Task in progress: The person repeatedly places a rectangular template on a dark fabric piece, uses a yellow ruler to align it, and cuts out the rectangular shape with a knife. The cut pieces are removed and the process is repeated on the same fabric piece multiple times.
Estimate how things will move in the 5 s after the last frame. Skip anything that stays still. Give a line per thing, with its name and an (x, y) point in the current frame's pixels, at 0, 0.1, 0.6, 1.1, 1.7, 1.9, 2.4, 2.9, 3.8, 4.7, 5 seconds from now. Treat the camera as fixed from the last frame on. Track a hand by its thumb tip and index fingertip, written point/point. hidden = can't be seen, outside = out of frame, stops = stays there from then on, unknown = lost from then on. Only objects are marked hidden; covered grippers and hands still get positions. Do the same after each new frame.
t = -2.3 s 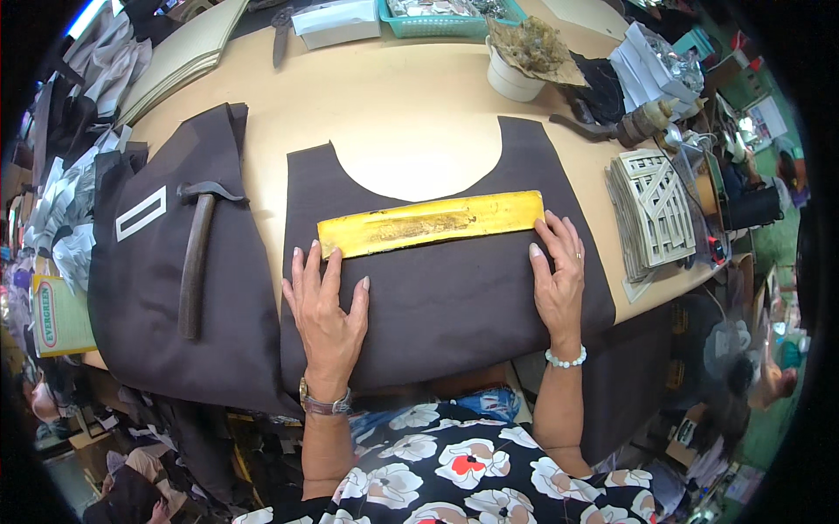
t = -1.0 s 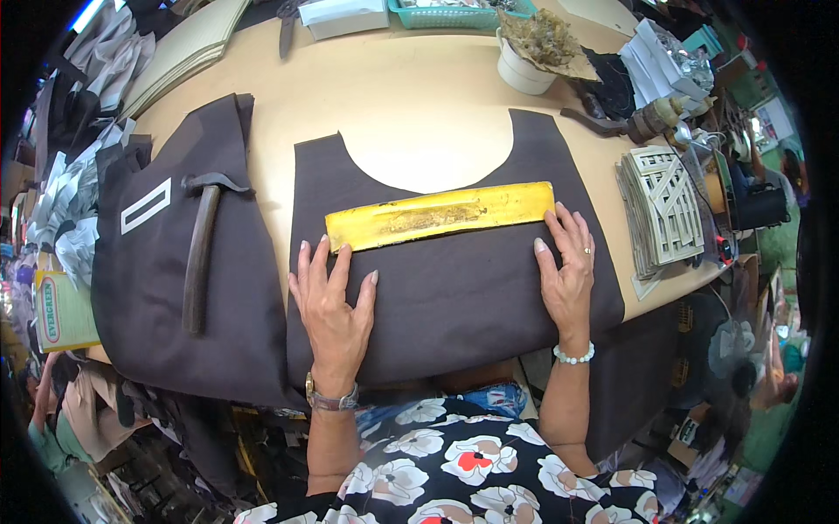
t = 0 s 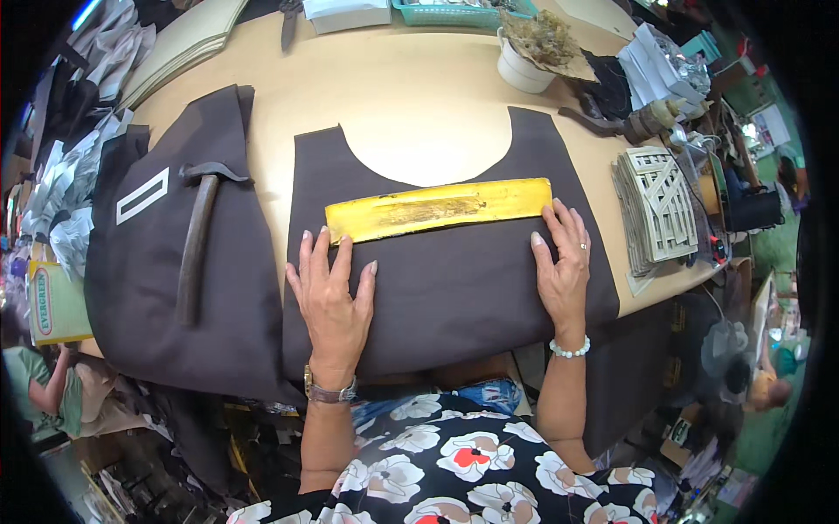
yellow ruler: (438, 210) (438, 210) (441, 208) (431, 214) (464, 214) (470, 213) (471, 213) (455, 214) (443, 203) (465, 205) (461, 205)
white rectangular template frame: (659, 198) (659, 198) (659, 198) (659, 198) (659, 198) (666, 186) (684, 194) (579, 188) (452, 249) stops
left hand: (367, 269)/(346, 240) (367, 269)/(345, 239) (365, 267)/(344, 236) (419, 242)/(401, 208) (423, 229)/(416, 209) (421, 231)/(417, 210) (422, 233)/(417, 210) (374, 211)/(388, 184) (376, 250)/(384, 173) (369, 254)/(384, 175) (373, 250)/(385, 227)
right hand: (535, 237)/(546, 208) (534, 236)/(545, 208) (535, 235)/(546, 209) (515, 229)/(527, 198) (648, 219)/(653, 210) (640, 190)/(654, 194) (671, 188)/(678, 184) (639, 228)/(642, 199) (512, 235)/(523, 196) (518, 240)/(535, 208) (514, 246)/(507, 233)

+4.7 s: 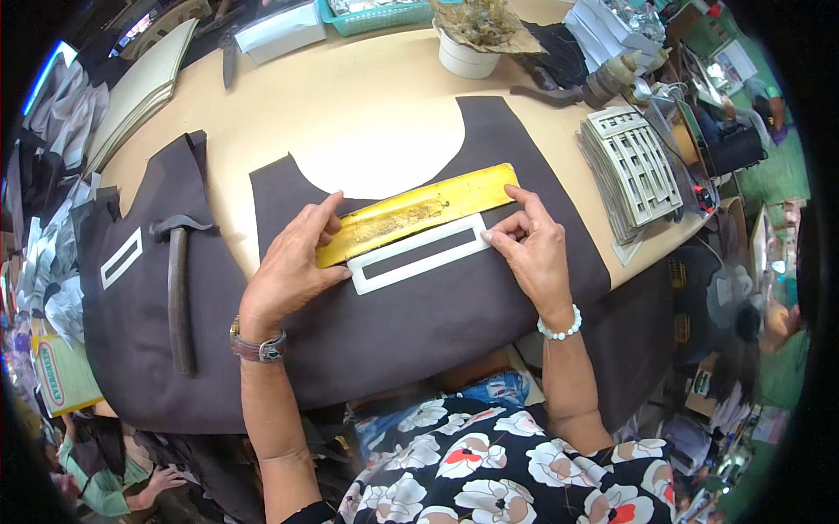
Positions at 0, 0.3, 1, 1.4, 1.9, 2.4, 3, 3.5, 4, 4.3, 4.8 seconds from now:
yellow ruler: (417, 212) (341, 114) stops
white rectangular template frame: (418, 254) (417, 252) (419, 253) (426, 243) (421, 253) (420, 250) (420, 250) (417, 379) (105, 510) (112, 362) (118, 247)
dark fabric panel: (430, 288) (430, 288) (430, 288) (430, 288) (430, 288) (430, 288) (430, 288) (415, 345) (160, 517) (183, 397) (187, 312)
left hand: (344, 274)/(343, 193) (346, 270)/(353, 245) (346, 299)/(357, 270) (354, 295)/(371, 269) (346, 311)/(357, 283) (329, 306)/(330, 286) (320, 296)/(287, 272) (315, 420)/(292, 396) unknown
right hand: (490, 232)/(503, 196) (488, 239)/(478, 227) (432, 268)/(442, 220) (484, 229)/(480, 211) (457, 274)/(458, 253) (499, 219)/(503, 209) (468, 141)/(493, 118) (573, 245)/(570, 229) unknown

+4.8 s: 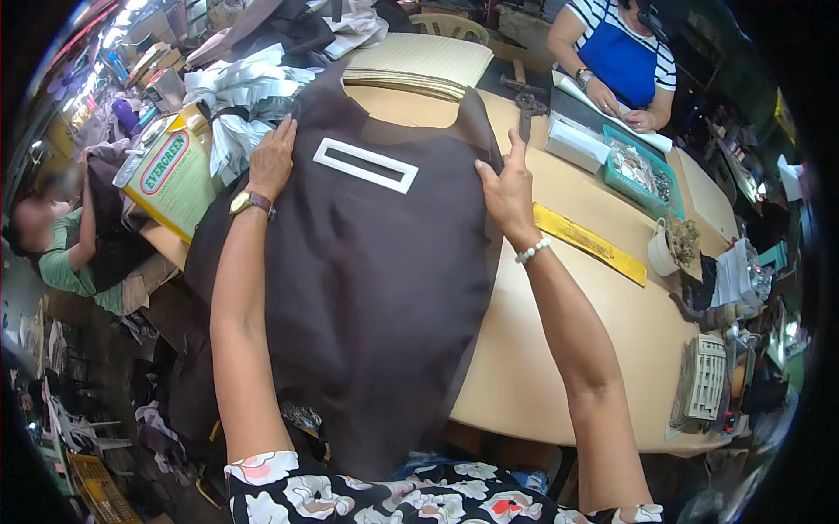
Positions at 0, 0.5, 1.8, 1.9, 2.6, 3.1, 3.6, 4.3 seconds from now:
white rectangular template frame: (366, 165) (365, 168) (330, 181) stops
hammer with wooden handle: hidden hidden hidden hidden (515, 233) (411, 261) (417, 235) (417, 235)
left hand: (281, 147)/(292, 124) (321, 159)/(313, 136) (408, 182)/(394, 158) (408, 181)/(394, 157) (412, 179)/(396, 159) (406, 180)/(390, 160) (367, 168)/(361, 153) (357, 155)/(353, 143)
right hand: (479, 163)/(513, 133) (467, 170)/(495, 141) (472, 279)/(466, 267) (446, 283)/(432, 261) (520, 220)/(514, 212) (399, 263)/(398, 252) (469, 419)/(468, 387) (596, 449)/(607, 442)

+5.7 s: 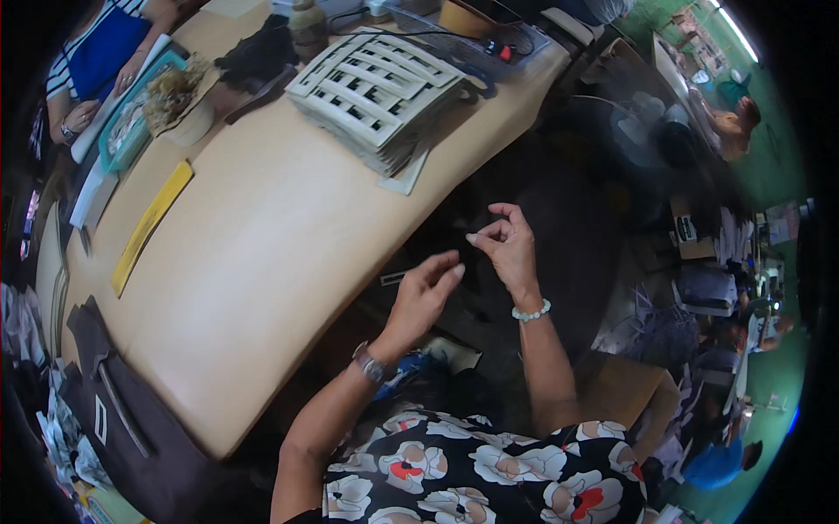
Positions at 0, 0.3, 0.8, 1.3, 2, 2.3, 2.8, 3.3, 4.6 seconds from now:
dark fabric panel: (551, 249) (557, 262) (554, 254) (553, 246) (556, 244) (557, 247) (550, 244) (570, 236) (558, 238)
left hand: (460, 269)/(458, 258) (462, 229)/(458, 236) (441, 251)/(408, 243) (466, 215)/(461, 230) (494, 211)/(485, 216) (490, 199)/(479, 206) (500, 218)/(488, 235) (526, 233)/(510, 233) (508, 244)/(471, 177)
right hand: (471, 235)/(487, 211) (475, 234)/(489, 206) (484, 233)/(493, 203) (471, 237)/(481, 204) (491, 249)/(506, 231) (507, 247)/(509, 241) (516, 269)/(531, 262) (499, 236)/(543, 203) (524, 226)/(546, 207)

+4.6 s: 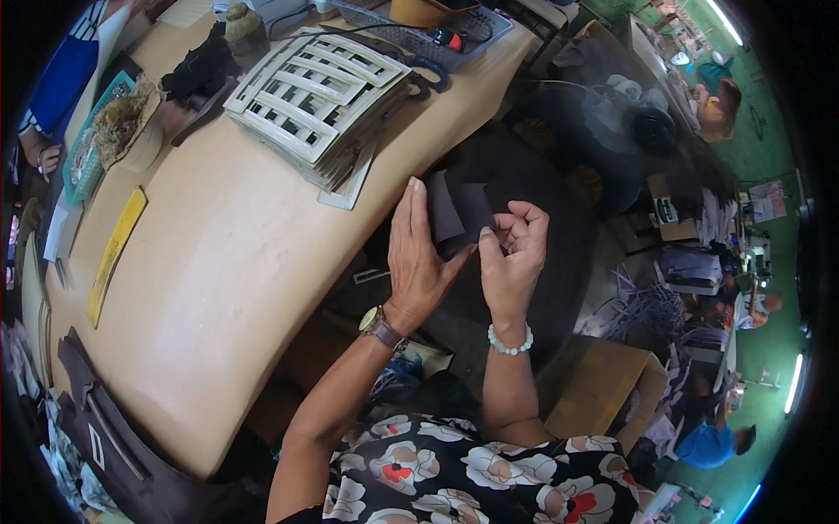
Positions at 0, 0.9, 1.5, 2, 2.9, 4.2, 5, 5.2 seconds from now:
dark fabric panel: (524, 236) (495, 248) (450, 263) (467, 272) (213, 424) (208, 366) (189, 356) (188, 355)
left hand: (467, 248)/(420, 182) (425, 268)/(409, 241) (373, 293)/(382, 280) (373, 318)/(382, 306) (131, 464)/(103, 455) unknown
right hand: (483, 230)/(506, 208) (536, 230)/(559, 202) (515, 175)/(519, 159) (484, 154)/(486, 134) (390, 200)/(359, 186) (218, 193)/(210, 189) (228, 171)/(210, 153) (226, 169)/(208, 153)

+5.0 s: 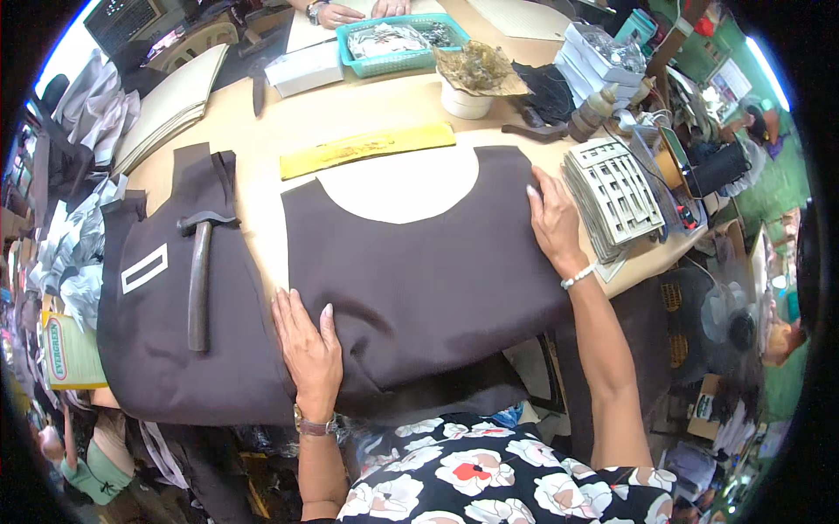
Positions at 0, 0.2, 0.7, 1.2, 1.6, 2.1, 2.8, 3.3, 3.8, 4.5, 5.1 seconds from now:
yellow ruler: (367, 147) (367, 147) (367, 147) (366, 146) (404, 267) (428, 267) (426, 263) (420, 258) stops
dark fabric panel: (426, 288) (423, 286) (425, 284) (430, 308) stops
left hand: (327, 310)/(292, 290) (320, 313)/(303, 285) (425, 334)/(380, 285) (427, 341)/(380, 294) (379, 332)/(312, 303) (371, 318)/(301, 282) (360, 320)/(327, 286) (347, 326)/(324, 294) (348, 325)/(332, 294) (348, 323)/(341, 300) (349, 324)/(340, 300)
right hand: (536, 189)/(534, 166) (531, 184)/(527, 162) (517, 190)/(523, 171) (369, 150)/(381, 131) (416, 238)/(429, 218) (538, 245)/(540, 220) (545, 240)/(543, 225) (542, 245)/(542, 225) (537, 247)/(536, 226) (523, 251)/(521, 239) (520, 253)/(519, 240)

